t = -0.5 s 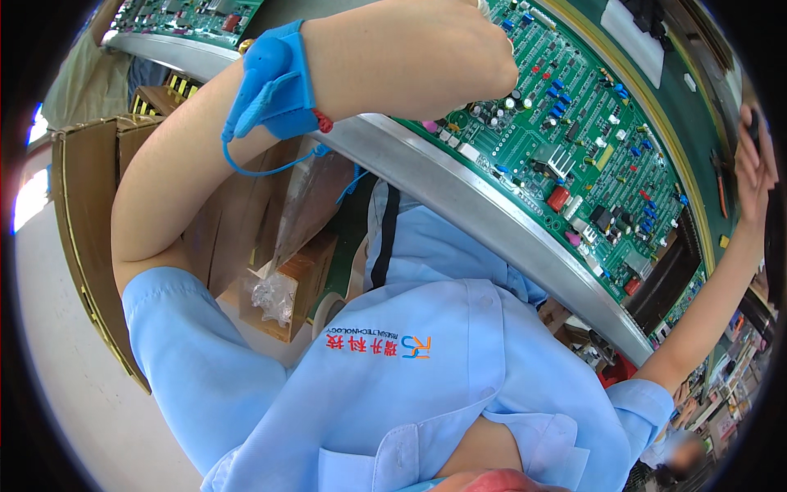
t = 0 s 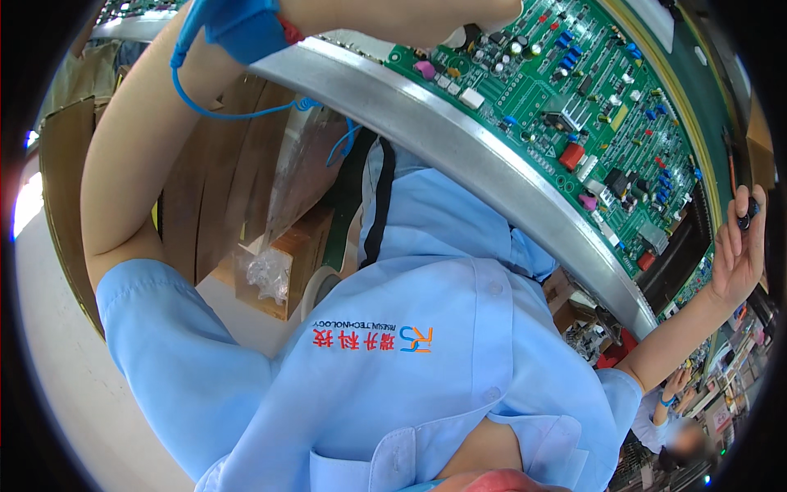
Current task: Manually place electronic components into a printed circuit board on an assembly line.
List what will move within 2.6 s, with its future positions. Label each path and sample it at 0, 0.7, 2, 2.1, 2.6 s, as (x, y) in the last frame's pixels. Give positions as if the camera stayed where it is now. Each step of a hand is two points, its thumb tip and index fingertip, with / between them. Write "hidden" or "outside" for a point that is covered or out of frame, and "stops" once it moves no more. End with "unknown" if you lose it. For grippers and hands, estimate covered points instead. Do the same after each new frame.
black and blue electronic components: (748, 214) (744, 242) (701, 200) (700, 201) (679, 190)
left hand: (453, 25)/(454, 10) (458, 23)/(477, 4) unknown
right hand: (753, 216)/(748, 182) (747, 246)/(745, 231) (721, 195)/(698, 182) (718, 198)/(696, 184) (697, 194)/(676, 169)

